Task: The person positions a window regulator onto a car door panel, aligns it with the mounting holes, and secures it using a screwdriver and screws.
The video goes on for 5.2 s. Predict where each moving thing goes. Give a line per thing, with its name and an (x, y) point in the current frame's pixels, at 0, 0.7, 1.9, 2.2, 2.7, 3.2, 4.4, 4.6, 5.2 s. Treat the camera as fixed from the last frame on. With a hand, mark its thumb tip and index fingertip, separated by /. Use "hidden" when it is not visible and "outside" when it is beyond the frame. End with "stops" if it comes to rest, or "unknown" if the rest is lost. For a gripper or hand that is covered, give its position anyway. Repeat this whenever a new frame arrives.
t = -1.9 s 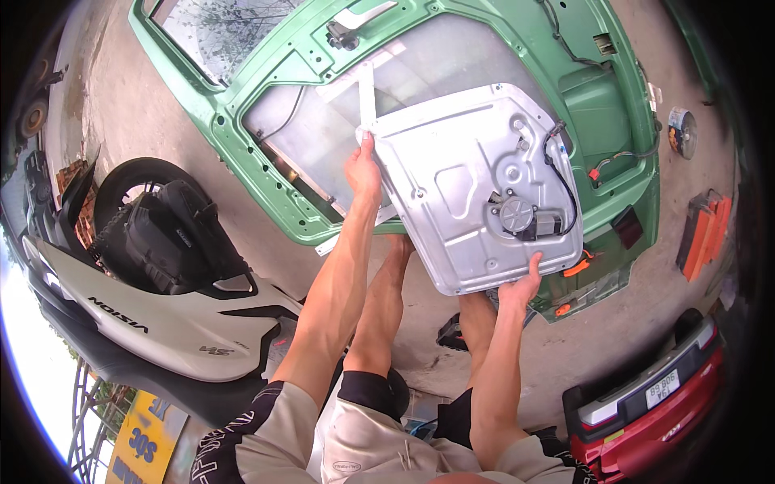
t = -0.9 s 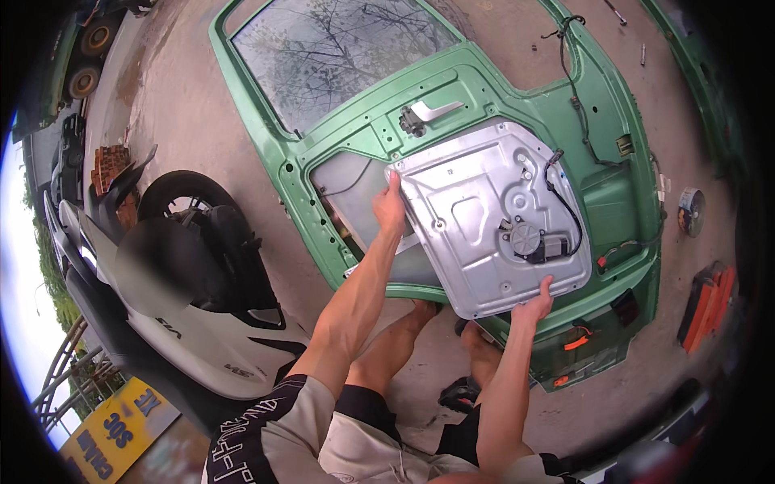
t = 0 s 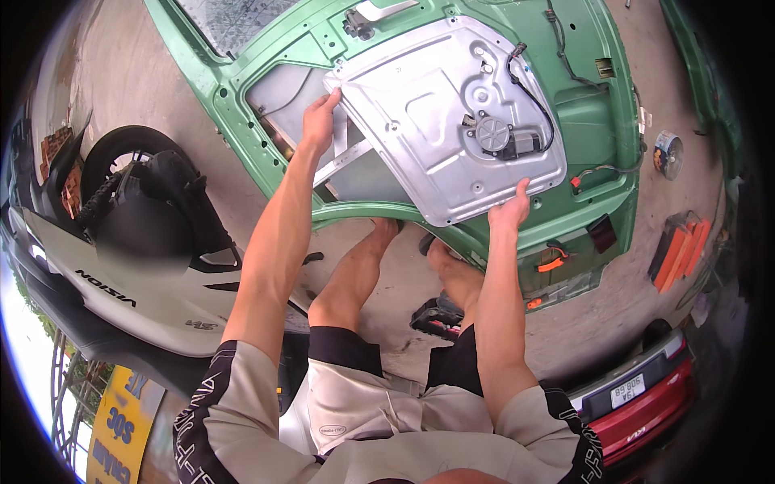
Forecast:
silver window regulator panel with motor: (451, 119) (453, 119) (452, 120) (449, 120) (446, 123) (450, 118) (450, 122) (451, 129) (440, 133)
left hand: (335, 86)/(338, 91) (358, 176)/(362, 180) (328, 186)/(350, 173) (328, 183)/(349, 173) (340, 155)/(357, 155) (371, 146)/(378, 141) (381, 151)/(393, 149) (381, 148)/(392, 146) (424, 191)/(406, 180)
right hand: (528, 178)/(516, 174) (532, 173)/(519, 173) (540, 169)/(531, 165) (537, 171)/(529, 166) (529, 185)/(516, 176) (521, 183)/(508, 195) (549, 165)/(561, 158) stops

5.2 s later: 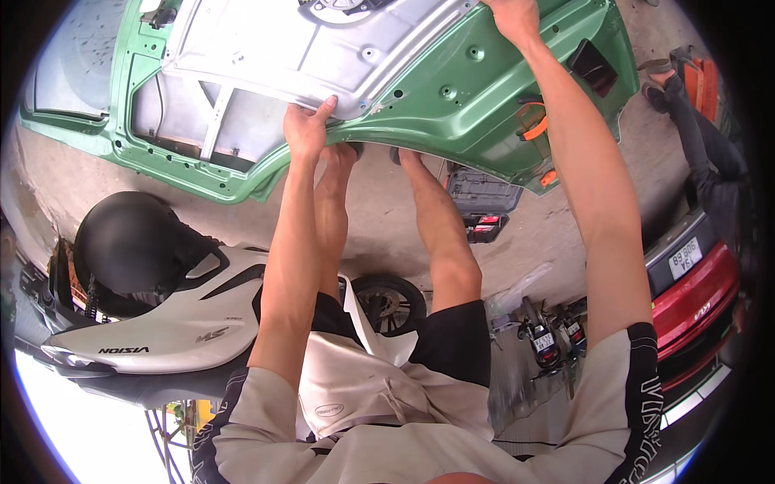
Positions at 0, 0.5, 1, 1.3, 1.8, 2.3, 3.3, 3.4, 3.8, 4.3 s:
silver window regulator panel with motor: (309, 30) (319, 11) (324, 11) (314, 9) (313, 0) (306, 0) (303, 5) stops
left hand: (334, 98)/(314, 98) (334, 97)/(317, 101) (338, 97)/(321, 108) (340, 98)/(321, 112) (346, 102)/(327, 113) (283, 84)/(292, 88) (291, 90)/(310, 96) (290, 91)/(309, 97) (286, 91)/(305, 101) (283, 89)/(302, 101)

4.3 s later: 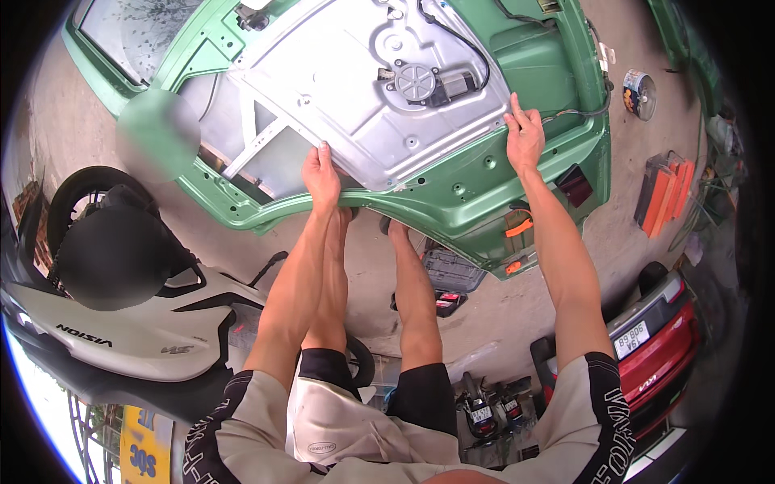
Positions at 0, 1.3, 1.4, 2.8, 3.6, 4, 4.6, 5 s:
silver window regulator panel with motor: (375, 82) (387, 95) stops
orange-handled screwdriver: (519, 264) (519, 264) (519, 264) (526, 253) (420, 291) (442, 309) (429, 293) (435, 333)
left hand: (324, 142)/(334, 159) (338, 294)/(363, 281) (332, 295)/(358, 281) (365, 310)/(365, 311) (368, 312)/(367, 310) (383, 301)/(382, 301) (397, 305)/(391, 306) (345, 292)/(333, 286)
right hand: (506, 116)/(510, 96) (341, 322)/(339, 300) (339, 323)/(337, 301) (504, 250)/(514, 250) (406, 284)/(411, 279) (421, 297)/(426, 296) (399, 283)/(401, 272) (408, 301)/(447, 290)

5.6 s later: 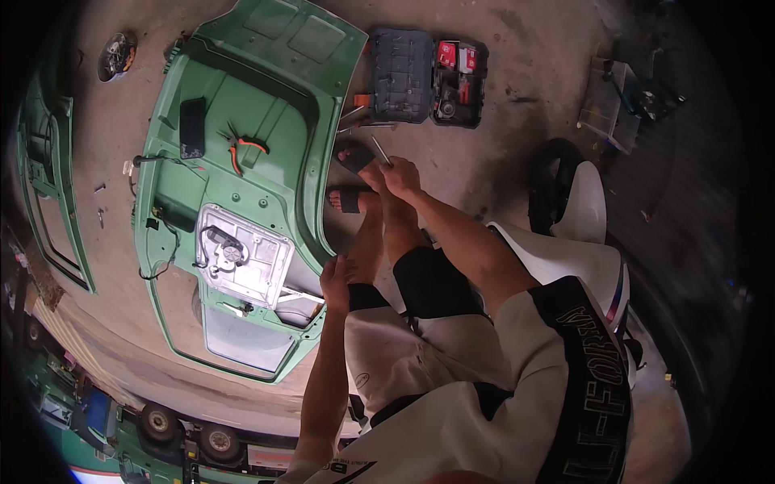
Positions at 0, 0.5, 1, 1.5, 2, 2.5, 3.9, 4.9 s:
orange-handled screwdriver: (387, 160) (412, 88) (393, 27) (392, 23) (380, 29) (379, 27) (391, 84) (417, 47)
handful of small metal screws: hidden hidden hidden hidden hidden hidden (375, 89) (334, 129)
left hand: (339, 258)/(346, 256) (366, 164)/(371, 163) (334, 131)/(345, 126) (319, 147)/(329, 144) (309, 155)/(319, 152) (310, 154)/(319, 151) (338, 122)/(351, 111) (324, 124)/(334, 120)
right hand: (381, 161)/(385, 165) (401, 95)/(405, 94) (392, 35)/(393, 32) (392, 35)/(399, 31) (381, 40)/(380, 33) (383, 37)/(381, 31) (377, 91)/(377, 86) (411, 55)/(413, 52)

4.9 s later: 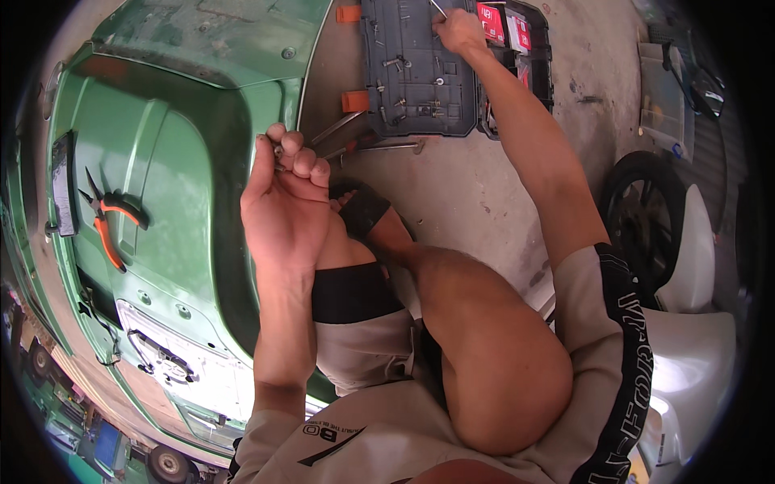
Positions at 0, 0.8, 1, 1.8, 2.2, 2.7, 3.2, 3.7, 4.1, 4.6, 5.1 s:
orange-handled screwdriver: (442, 13) (448, 37) (428, 43) (382, 63) (335, 55) (186, 320) (229, 360) (199, 350) (192, 397) (204, 464) outside
handful of small metal screws: (280, 154) (279, 155) (289, 148) (268, 174) (233, 311) (246, 449) hidden hidden hidden hidden hidden
left hand: (256, 144)/(278, 128) (237, 155)/(276, 121) (250, 142)/(294, 107) (239, 162)/(269, 129) (173, 275)/(204, 286) (221, 446)/(205, 436) (253, 419)/(265, 414) (251, 383)/(268, 378) (185, 472)/(183, 457) (196, 414)/(194, 406) (124, 374)/(133, 363)
right hand: (434, 27)/(436, 23) (419, 23)/(421, 23) (380, 45)/(369, 32) (364, 37)/(354, 27) (286, 34)/(282, 27) (204, 317)/(180, 327) (238, 357)/(216, 356) (224, 355)/(205, 344) (211, 390)/(190, 393) (217, 452)/(200, 464) outside

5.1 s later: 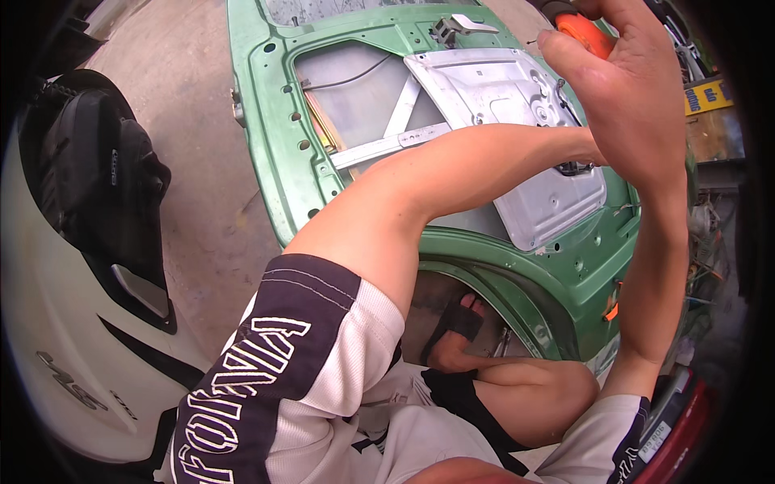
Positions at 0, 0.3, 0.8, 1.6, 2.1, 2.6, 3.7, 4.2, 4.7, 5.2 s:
orange-handled screwdriver: (569, 22) (627, 57) (608, 122) hidden hidden hidden hidden (607, 219) (581, 252) (571, 270)
single small metal screw: hidden hidden (532, 78) (565, 79) hidden hidden hidden (546, 194) (522, 240) (521, 242)
left hand: (617, 171)/(603, 175) (578, 112)/(571, 120) (537, 72)/(536, 86) (554, 69)/(560, 77) (539, 45)/(550, 54) (558, 87)/(563, 97) (569, 76)/(575, 79) (546, 181)/(538, 189) (493, 213)/(471, 227) (495, 207)/(482, 219)
right hand: (569, 33)/outside (627, 69)/(623, 18) (669, 106)/(672, 102) (679, 99)/(680, 105) unknown

